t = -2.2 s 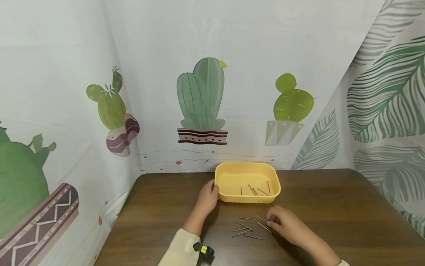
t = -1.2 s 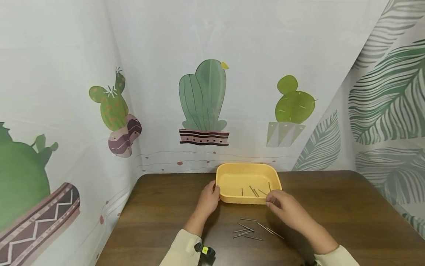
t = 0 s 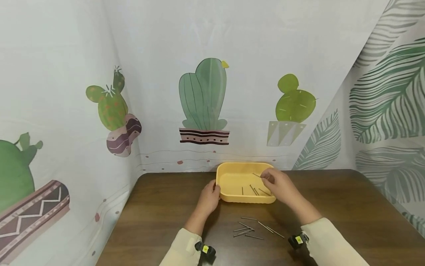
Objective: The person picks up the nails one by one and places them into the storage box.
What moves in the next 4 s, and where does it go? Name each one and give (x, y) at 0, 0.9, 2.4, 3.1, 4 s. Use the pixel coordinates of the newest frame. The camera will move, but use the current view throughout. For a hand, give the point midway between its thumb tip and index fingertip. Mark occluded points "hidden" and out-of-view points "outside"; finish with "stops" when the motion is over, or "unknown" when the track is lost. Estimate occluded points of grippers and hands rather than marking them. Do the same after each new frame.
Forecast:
short metal nail: (258, 176) (245, 193) stops
right hand: (264, 179) (261, 174) (266, 185) (268, 208) (273, 233)

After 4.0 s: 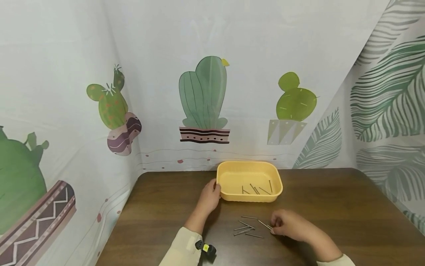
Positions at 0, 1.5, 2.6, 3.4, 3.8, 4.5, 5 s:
long metal nail: (265, 225) (262, 222) (262, 219) (263, 204) (262, 195) (261, 181) (261, 174)
right hand: (274, 231) (271, 230) (270, 223) (269, 207) (268, 202) (270, 186) (270, 178)

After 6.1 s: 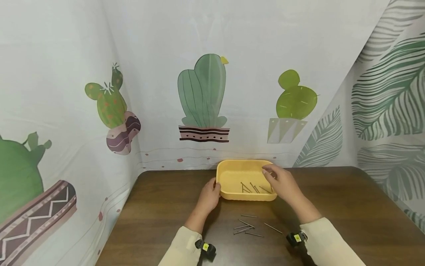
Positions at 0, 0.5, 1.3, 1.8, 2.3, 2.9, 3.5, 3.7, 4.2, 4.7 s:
long metal nail: (274, 228) (274, 228) (274, 228) (274, 228) (270, 226) (269, 225) (270, 224) (270, 223) (270, 222) (268, 216)
right hand: (265, 170) (265, 171) (268, 184) (271, 208) (273, 227) (275, 228) (276, 228) (276, 228) (276, 227) (275, 220)

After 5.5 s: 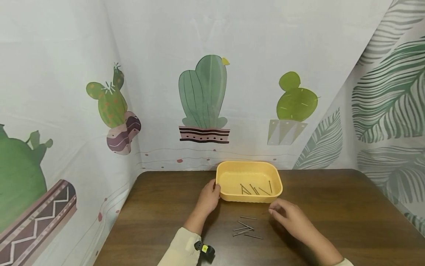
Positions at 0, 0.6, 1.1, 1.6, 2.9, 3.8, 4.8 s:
long metal nail: (268, 211) (268, 204) (268, 195) (267, 180) (249, 190) stops
right hand: (272, 212) (272, 206) (273, 196) (272, 181) (267, 164) (267, 169) (278, 177)

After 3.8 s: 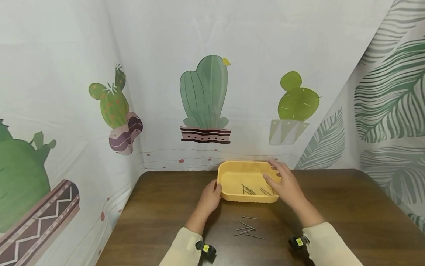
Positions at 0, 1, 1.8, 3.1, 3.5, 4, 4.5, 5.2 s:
left hand: (221, 182) (221, 182) (221, 182) (218, 179) (220, 186) (231, 200) (244, 224) (246, 237)
right hand: (268, 169) (280, 177) (283, 180) stops

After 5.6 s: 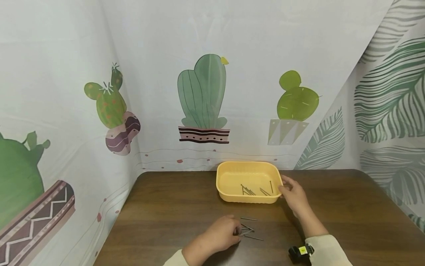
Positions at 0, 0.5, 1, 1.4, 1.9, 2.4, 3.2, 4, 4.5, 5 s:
long metal nail: (243, 233) (243, 234) (244, 234) (244, 233) (243, 232) (243, 229) (235, 205) (228, 182) (226, 172) (227, 171)
left hand: (241, 240) (240, 240) (239, 239) (240, 238) (240, 237) (241, 231) (233, 209) (225, 186) (224, 176) (225, 174)

